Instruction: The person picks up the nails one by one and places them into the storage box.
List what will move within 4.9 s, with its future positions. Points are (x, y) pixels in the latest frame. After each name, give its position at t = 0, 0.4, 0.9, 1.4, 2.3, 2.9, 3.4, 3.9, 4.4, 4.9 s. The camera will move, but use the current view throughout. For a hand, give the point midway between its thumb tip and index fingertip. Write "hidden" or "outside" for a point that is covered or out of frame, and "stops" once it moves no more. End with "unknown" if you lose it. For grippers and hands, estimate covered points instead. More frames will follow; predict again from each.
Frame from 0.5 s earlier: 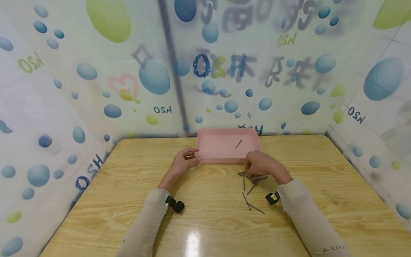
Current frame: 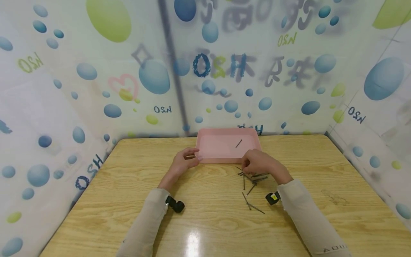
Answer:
dark metal nail: (241, 170) (240, 166) (240, 165) (240, 163) (241, 153) (243, 151) (245, 149) (245, 157) stops
right hand: (240, 172) (240, 171) (240, 168) (239, 165) (240, 156) (243, 152) (245, 150) (247, 151) (247, 158) (249, 171)

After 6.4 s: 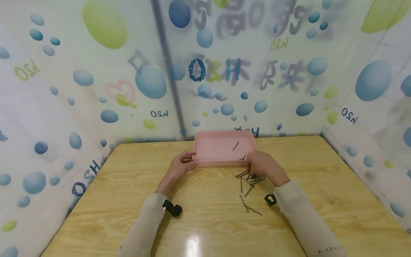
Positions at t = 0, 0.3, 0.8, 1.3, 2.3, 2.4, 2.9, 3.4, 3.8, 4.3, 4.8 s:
dark metal nail: (241, 174) (241, 174) (240, 172) (240, 170) (239, 167) (239, 167) (240, 164) (241, 156) stops
right hand: (247, 173) (249, 171) (249, 169) (248, 171) (247, 169) (247, 168) (245, 166) (242, 160) (243, 158) (241, 154) (241, 153)

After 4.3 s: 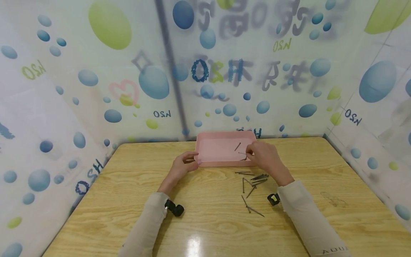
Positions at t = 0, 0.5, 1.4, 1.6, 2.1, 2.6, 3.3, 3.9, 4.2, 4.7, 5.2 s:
right hand: (244, 155) (243, 154) (244, 163) (243, 166) (249, 172) (247, 172) (247, 170) (247, 171) (248, 170) (249, 169) (251, 164)

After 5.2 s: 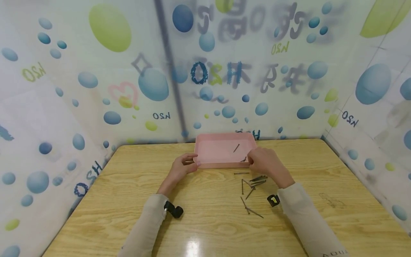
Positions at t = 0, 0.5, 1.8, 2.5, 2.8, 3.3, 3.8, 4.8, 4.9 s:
right hand: (251, 165) (249, 163) (255, 157) (252, 159) (250, 162) (241, 167) (246, 171) stops

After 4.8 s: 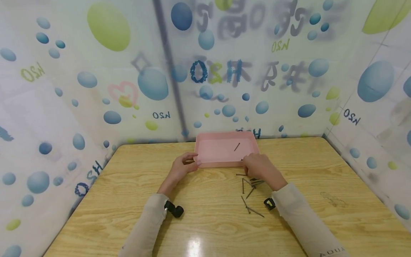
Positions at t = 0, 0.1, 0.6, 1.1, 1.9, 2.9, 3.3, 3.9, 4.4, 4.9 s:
dark metal nail: (242, 175) (242, 175) (241, 175) (241, 174) (243, 168) (244, 157) (246, 153) (246, 150) (247, 159) (247, 159)
right hand: (247, 171) (247, 171) (245, 171) (245, 172) (249, 169) (249, 160) (251, 158) stops

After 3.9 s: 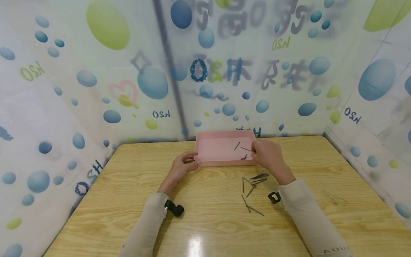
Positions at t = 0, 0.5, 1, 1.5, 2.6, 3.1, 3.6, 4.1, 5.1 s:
dark metal nail: (247, 149) (247, 158) (247, 158) (247, 158) hidden hidden hidden hidden hidden
dark metal nail: hidden (257, 176) (257, 176) (257, 176) (257, 176) (255, 176) (254, 175) (253, 173) (249, 159)
right hand: (254, 153) (254, 153) (253, 154) (249, 158) (256, 168) (258, 167) (257, 168) (257, 167) (257, 162)

